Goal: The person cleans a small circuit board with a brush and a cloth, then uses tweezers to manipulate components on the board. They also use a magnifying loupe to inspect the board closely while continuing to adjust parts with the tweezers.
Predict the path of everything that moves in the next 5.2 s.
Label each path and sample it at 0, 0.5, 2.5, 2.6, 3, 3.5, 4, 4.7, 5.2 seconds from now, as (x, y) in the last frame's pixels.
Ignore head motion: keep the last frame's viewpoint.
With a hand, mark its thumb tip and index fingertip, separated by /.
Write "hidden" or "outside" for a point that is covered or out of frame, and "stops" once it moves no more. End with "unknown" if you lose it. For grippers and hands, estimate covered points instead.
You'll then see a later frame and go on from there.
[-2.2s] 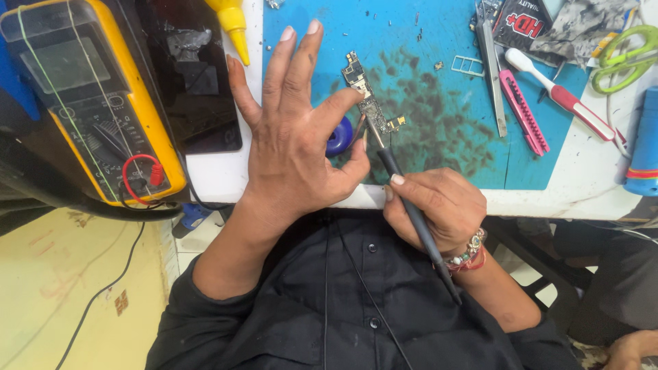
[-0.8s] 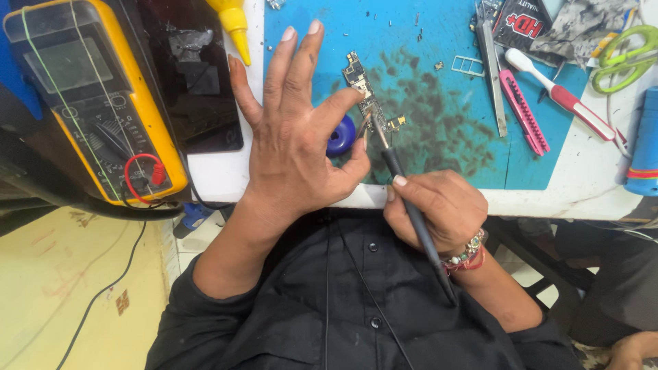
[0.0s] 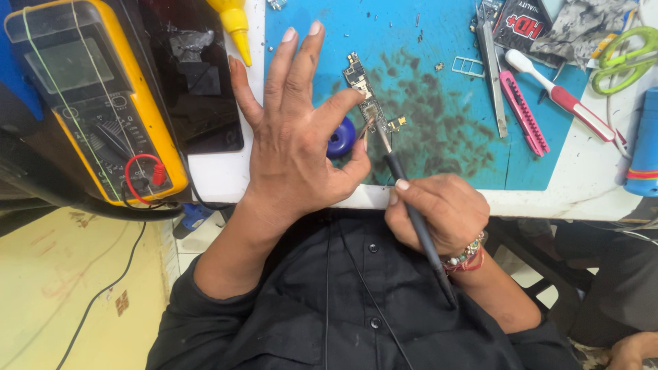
small circuit board: (368, 98) (368, 98) hidden hidden (381, 113) (378, 99) (367, 100) (359, 99) (363, 104)
soldering iron: (409, 202) (449, 192) hidden hidden hidden hidden hidden hidden hidden
red and white toothbrush: (561, 97) (561, 97) (561, 97) (561, 97) (577, 96) (552, 98) (437, 125) (439, 134) (468, 117)
round blue desoldering wick spool: (335, 137) (332, 138) (281, 76) stops
left hand: (362, 142)/(359, 103) (341, 151)/(332, 111) (323, 235)/(313, 229) (330, 212)/(326, 193) (405, 125)/(371, 42) (360, 148)/(355, 95) (370, 151)/(362, 94) (372, 154)/(358, 90) (369, 151)/(354, 92)
right hand: (398, 187)/(403, 181) (436, 183)/(449, 170) unknown

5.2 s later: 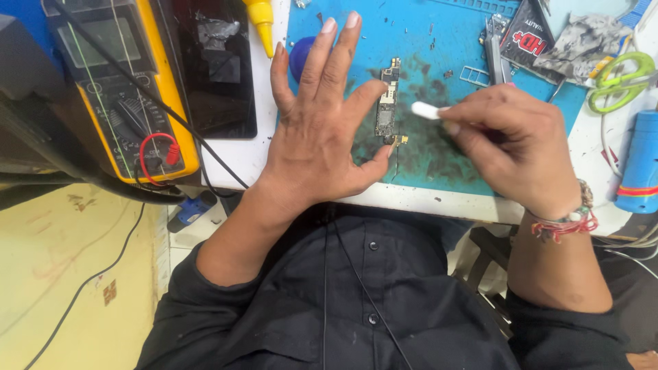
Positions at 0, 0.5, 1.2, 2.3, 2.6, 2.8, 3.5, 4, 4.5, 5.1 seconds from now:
red and white toothbrush: (483, 123) (464, 129) (469, 128) (474, 131) (482, 145) (520, 114) (637, 101) stops
stained gray cloth: (584, 47) (584, 47) (584, 47) (584, 47) (584, 47) (584, 47) (623, 32) (407, 166) (373, 127) (371, 118)
slim metal blade tool: (496, 66) (496, 66) (496, 66) (496, 66) (496, 66) (496, 66) (496, 66) (496, 66) (506, 47) (455, 152)
left hand: (388, 149)/(379, 92) (389, 150)/(381, 95) (393, 149)/(384, 96) (396, 150)/(388, 96) (396, 150)/(387, 96) (397, 149)/(388, 96) (409, 156)/(393, 89) (409, 179)/(417, 163) (361, 128)/(387, 129) (353, 120)/(381, 120)
right hand: (456, 125)/(446, 112) (429, 136)/(408, 124) (433, 133)/(413, 125) (436, 129)/(419, 121) (442, 136)/(429, 127) (509, 112)/(507, 102) (611, 89)/(617, 84) (456, 158)/(455, 147) (507, 59)/(524, 60) (431, 159)/(429, 135)

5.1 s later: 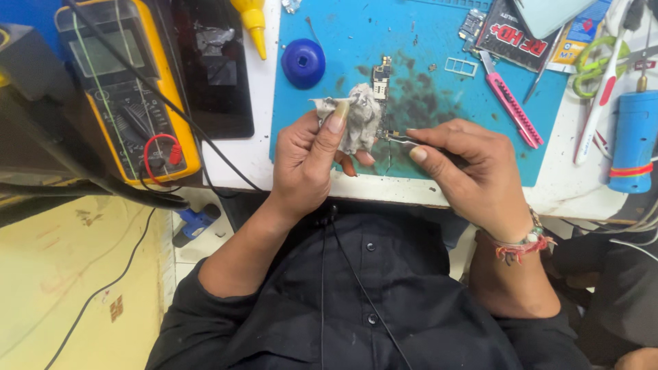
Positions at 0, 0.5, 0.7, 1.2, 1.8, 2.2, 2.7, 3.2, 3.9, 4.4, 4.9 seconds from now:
stained gray cloth: (355, 119) (362, 131) (376, 159) (374, 203) (377, 209) (385, 215) hidden hidden hidden hidden hidden
slim metal blade tool: (437, 147) (431, 148) (431, 165) (414, 185) (410, 191) (396, 202) (414, 180) (501, 150) (451, 121) stops
left hand: (336, 120)/(364, 119) (338, 136)/(336, 101) (379, 186)/(377, 154) (375, 190)/(382, 179) (378, 198)/(385, 185) (386, 210)/(402, 197) (405, 219)/(406, 204) (395, 192)/(398, 159) (379, 145)/(361, 58) stops
right hand: (413, 154)/(410, 131) (405, 150)/(406, 140) (409, 169)/(411, 159) (410, 191)/(407, 183) (396, 195)/(401, 183) (386, 215)/(376, 203) (418, 208)/(402, 178) (449, 143)/(450, 131) (400, 120)/(401, 106) stops

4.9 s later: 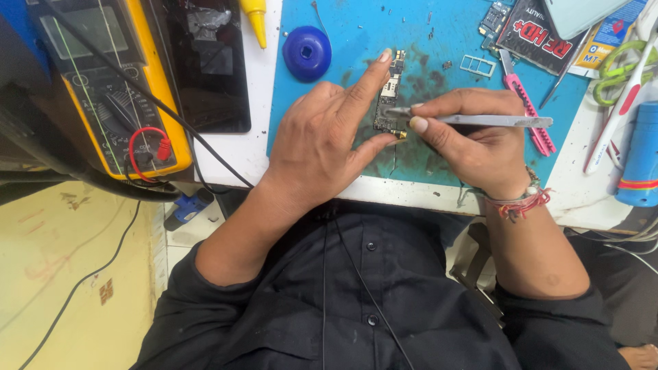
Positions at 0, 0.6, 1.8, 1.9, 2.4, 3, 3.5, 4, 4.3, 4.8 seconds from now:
small circuit board: (391, 95) (393, 100) (396, 109) stops
slim metal blade tool: (471, 119) (504, 113) (475, 120) (466, 124) (465, 119) (467, 116) (466, 115) (469, 113) (467, 116) (473, 115)
left hand: (394, 146)/(382, 54) (396, 155)/(386, 63) (354, 128)/(379, 92) (362, 131)/(366, 92) (362, 125)/(367, 93) (364, 125)/(366, 91) (365, 125)/(366, 100) stops
right hand: (418, 122)/(419, 110) (448, 111)/(450, 108) (430, 118)/(438, 103) (423, 122)/(431, 105) (420, 118)/(427, 104) (420, 114)/(427, 98) (420, 111)/(424, 98) (421, 109)/(427, 98) stops

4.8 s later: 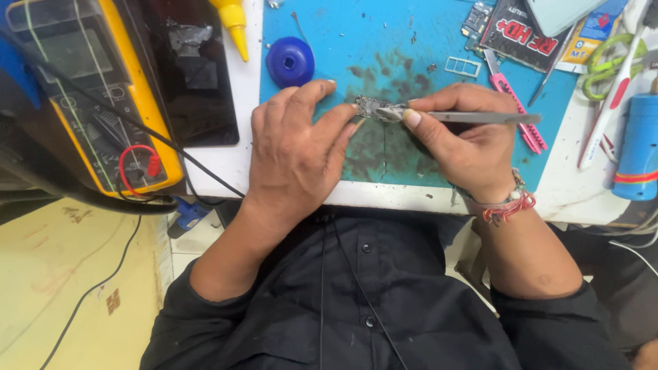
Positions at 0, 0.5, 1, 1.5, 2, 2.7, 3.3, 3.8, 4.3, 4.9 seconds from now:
slim metal blade tool: (459, 116) (464, 114) (468, 113) (468, 115) (466, 113) (457, 116) (458, 117) (460, 114) (464, 116) (491, 109)
right hand: (408, 115)/(415, 105) (414, 109)/(420, 103) (416, 110)/(424, 108) (417, 109)/(423, 104) (412, 106)/(419, 99) (409, 106)/(417, 100) (407, 110)/(413, 102) (407, 108)/(413, 99) (413, 108)/(419, 102) (440, 91)/(447, 94)

